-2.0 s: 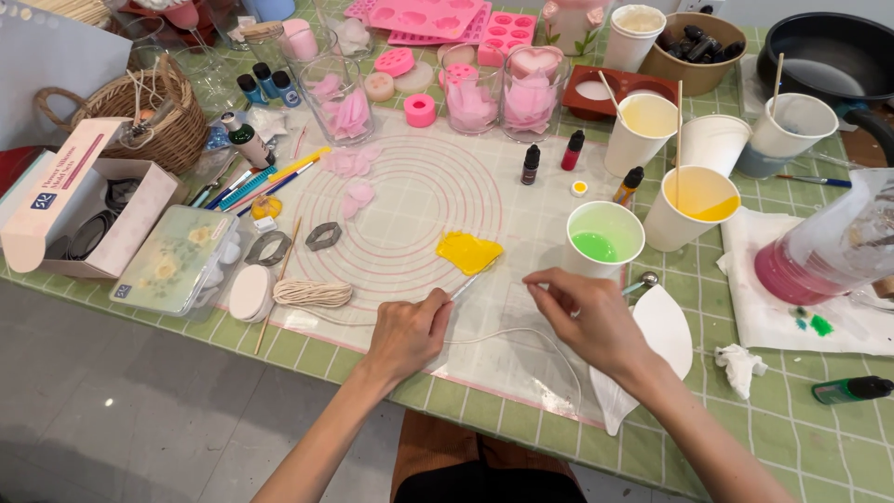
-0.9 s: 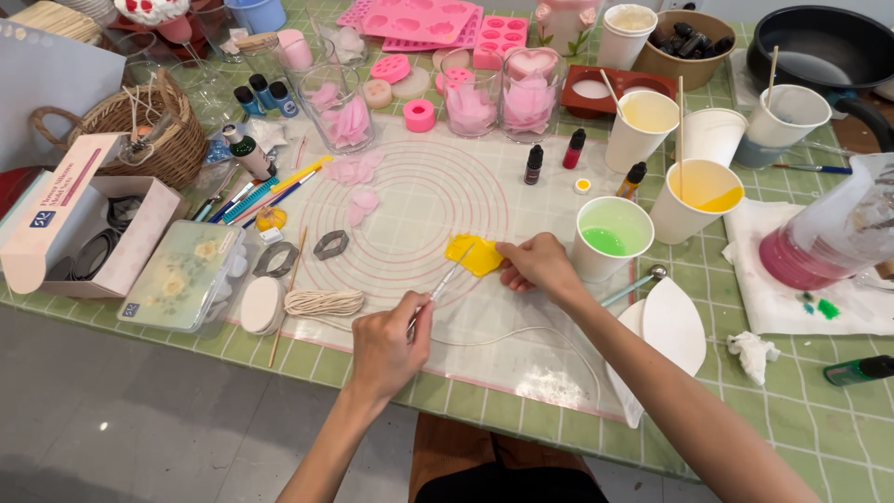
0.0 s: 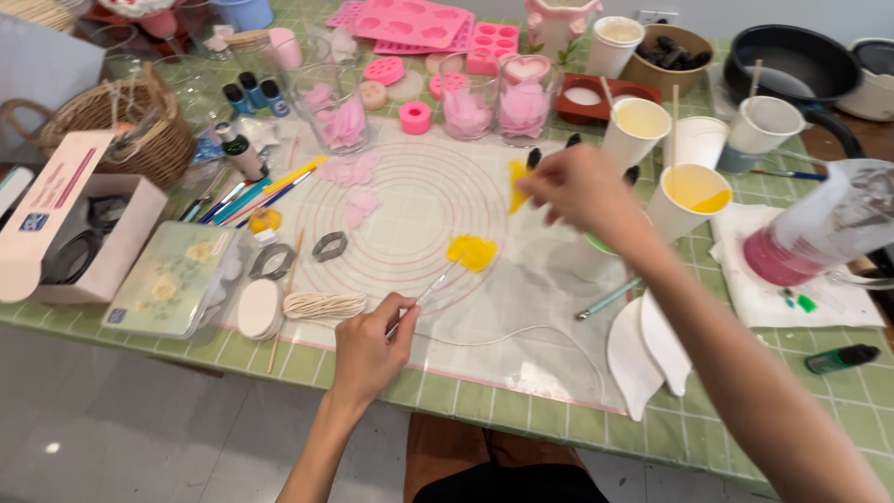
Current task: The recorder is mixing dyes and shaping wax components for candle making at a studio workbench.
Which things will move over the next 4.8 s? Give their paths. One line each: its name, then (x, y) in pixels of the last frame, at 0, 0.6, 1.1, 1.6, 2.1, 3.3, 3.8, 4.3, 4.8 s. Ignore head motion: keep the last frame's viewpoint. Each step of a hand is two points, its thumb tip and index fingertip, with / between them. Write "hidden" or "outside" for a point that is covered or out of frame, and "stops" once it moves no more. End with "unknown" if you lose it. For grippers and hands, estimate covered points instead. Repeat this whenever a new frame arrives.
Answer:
silver craft knife: (423, 295) (453, 293) (445, 285) (446, 283) (449, 278) (420, 273) (419, 269) (416, 268) (419, 250)
left hand: (412, 310)/(408, 306) (439, 312)/(435, 307) (427, 305)/(424, 308) (428, 302)/(425, 302) (435, 297)/(432, 293) (406, 291)/(403, 289) (406, 288)/(402, 285) (403, 287)/(400, 285) (411, 264)/(406, 265)
right hand: (522, 183)/(531, 193) (693, 178)/(716, 165) (586, 192)/(591, 185) (529, 236)/(531, 232) (498, 234)/(488, 232) (489, 239)/(492, 237) (484, 244)/(493, 242) (481, 249)/(492, 245) (482, 242)/(488, 238)

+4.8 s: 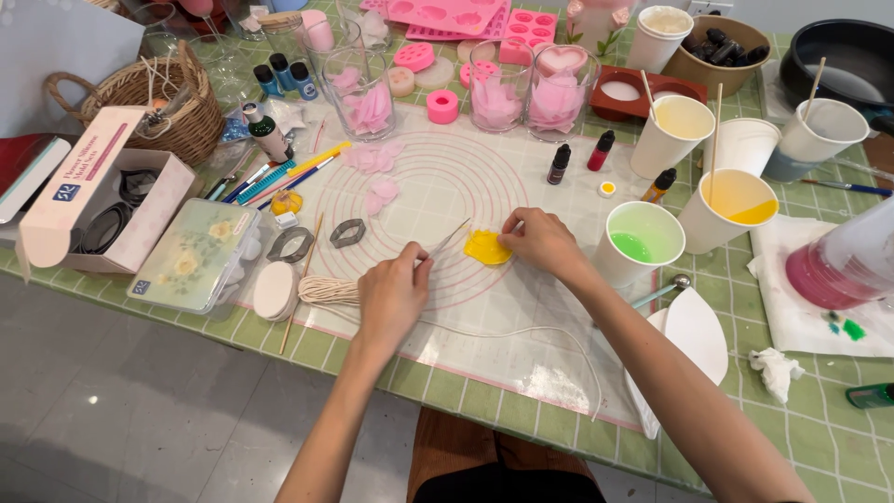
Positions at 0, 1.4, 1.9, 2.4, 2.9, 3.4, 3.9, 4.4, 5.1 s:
silver craft knife: (437, 247) (446, 270) (435, 252) (433, 264) (443, 275) (460, 282) (452, 268) (470, 257) (472, 257)
flat yellow wax piece: (487, 247) (487, 250) (487, 250) (487, 250) (487, 250) (487, 250) (488, 248) (495, 238) (520, 227)
left hand: (428, 262)/(423, 262) (427, 280)/(425, 276) (422, 269)/(417, 267) (418, 285)/(416, 286) (419, 312)/(425, 302) (440, 309)/(447, 298) (435, 293)/(441, 284) (463, 271)/(459, 272) (455, 276)/(450, 277)
right hand: (504, 241)/(511, 237) (475, 307)/(510, 225) (474, 308)/(505, 222) (479, 304)/(497, 220) (479, 304)/(506, 212) (484, 297)/(507, 216) (491, 287)/(512, 218) (494, 266)/(506, 219) (527, 229)/(527, 220)

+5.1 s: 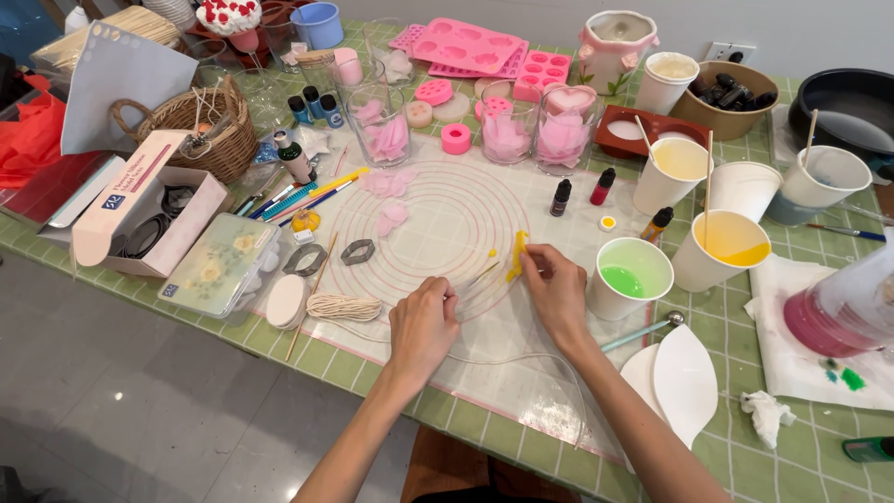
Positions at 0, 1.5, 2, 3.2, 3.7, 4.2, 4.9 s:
silver craft knife: (469, 281) (464, 273) (476, 287) (472, 290) (489, 250) (708, 220) (711, 311)
left hand: (453, 297)/(448, 299) (441, 283)/(441, 285) (453, 298)/(455, 298) (451, 299)/(450, 300) (470, 259)/(467, 259) (677, 211)/(685, 204) (690, 312)/(683, 312)
right hand: (523, 257)/(525, 248) (700, 209)/(702, 201) (527, 302)/(523, 268) (507, 280)/(516, 273) (536, 237)/(541, 231) (740, 242)/(741, 229) (744, 420)/(752, 394)

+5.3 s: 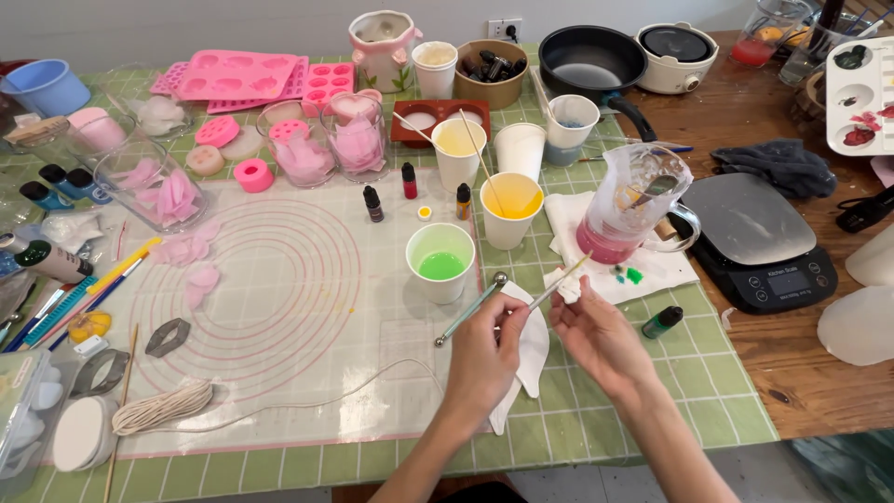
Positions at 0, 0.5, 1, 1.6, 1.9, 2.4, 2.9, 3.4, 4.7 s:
silver craft knife: (546, 292) (554, 313) (528, 344) (530, 304) (531, 312) (508, 304) (546, 263) (562, 293) (553, 276)
crumpled stained tissue: (570, 286) (569, 289) (598, 271) (553, 281) (553, 284) (595, 290) (577, 326) (606, 329) hidden
white paper roll: (858, 327) (858, 327) (858, 327) (858, 327) (858, 327) (858, 327) (858, 327) (858, 327) (738, 375)
left hand: (523, 312)/(522, 315) (546, 329)/(541, 335) (518, 363)/(514, 367) (518, 341)/(513, 337) (519, 359)/(518, 346) (509, 332)/(502, 333) (556, 289)/(552, 275) (566, 277)/(563, 265) (687, 425)/(747, 310)
right hand: (587, 285)/(566, 279) (585, 280)/(566, 282) (607, 267)/(595, 264) (558, 291)/(553, 279) (558, 294)/(556, 282) (602, 297)/(604, 273) (591, 328)/(582, 309) (598, 337)/(595, 316) (743, 324)/(705, 269)

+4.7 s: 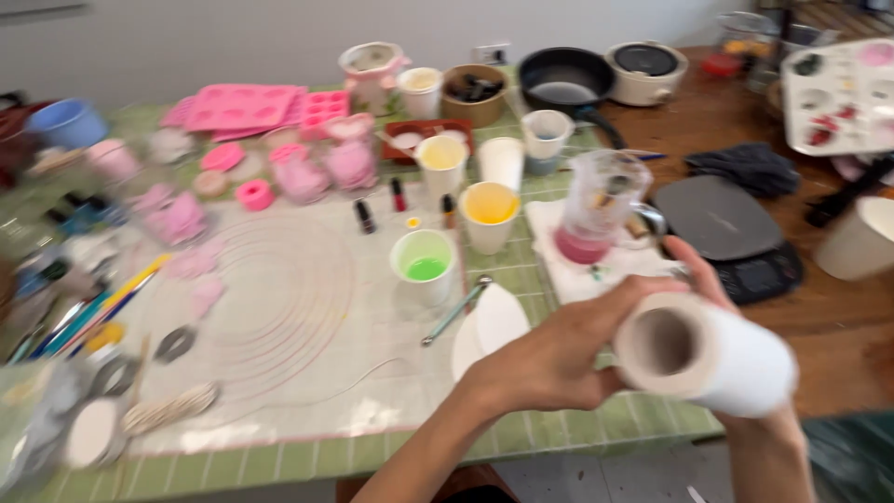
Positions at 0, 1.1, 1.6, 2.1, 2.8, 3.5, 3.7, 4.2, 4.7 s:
white tissue wad: hidden (271, 278) (292, 294) (302, 306) (305, 285) (328, 305) (337, 308) (344, 315) (324, 287)
left hand: (638, 389)/(678, 279) (267, 296)/(273, 276) (283, 315)/(289, 294) (293, 325)/(301, 305) (290, 293)/(299, 273) (317, 310)/(324, 296) (324, 316)/(335, 301) (345, 338)/(345, 309) (331, 311)/(331, 303)

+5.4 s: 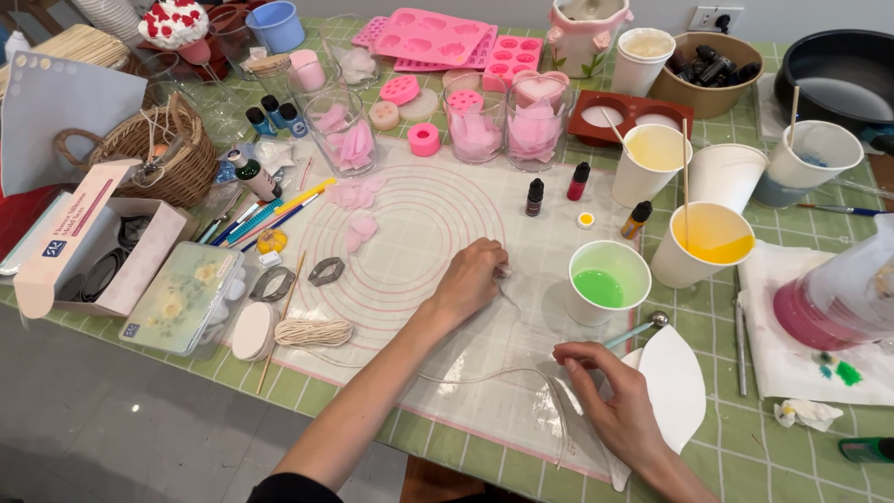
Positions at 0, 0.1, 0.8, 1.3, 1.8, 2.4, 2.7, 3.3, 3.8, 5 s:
white tissue wad: (500, 277) (497, 280) (473, 266) (488, 308) (498, 313) (666, 406) outside outside outside hidden
paper cup of green wax: (608, 281) (608, 281) (608, 281) (608, 281) (608, 281) (608, 281) (616, 296) (582, 281) (463, 254) (429, 249)
left hand: (490, 274)/(498, 270) (484, 278)/(495, 271) (470, 277)/(472, 264) (466, 309)/(480, 307) (478, 308)/(492, 304) (586, 366)/(579, 341) (609, 342)/(561, 239) (575, 311)/(563, 235) (460, 284)/(467, 219) (421, 279)/(440, 223)
right hand: (569, 367)/(559, 349) (570, 367)/(560, 349) (570, 363)/(560, 346) (572, 361)/(560, 346) (579, 356)/(566, 341) (657, 424)/(661, 391) outside outside (673, 341)/(678, 329) (642, 323)/(639, 313)

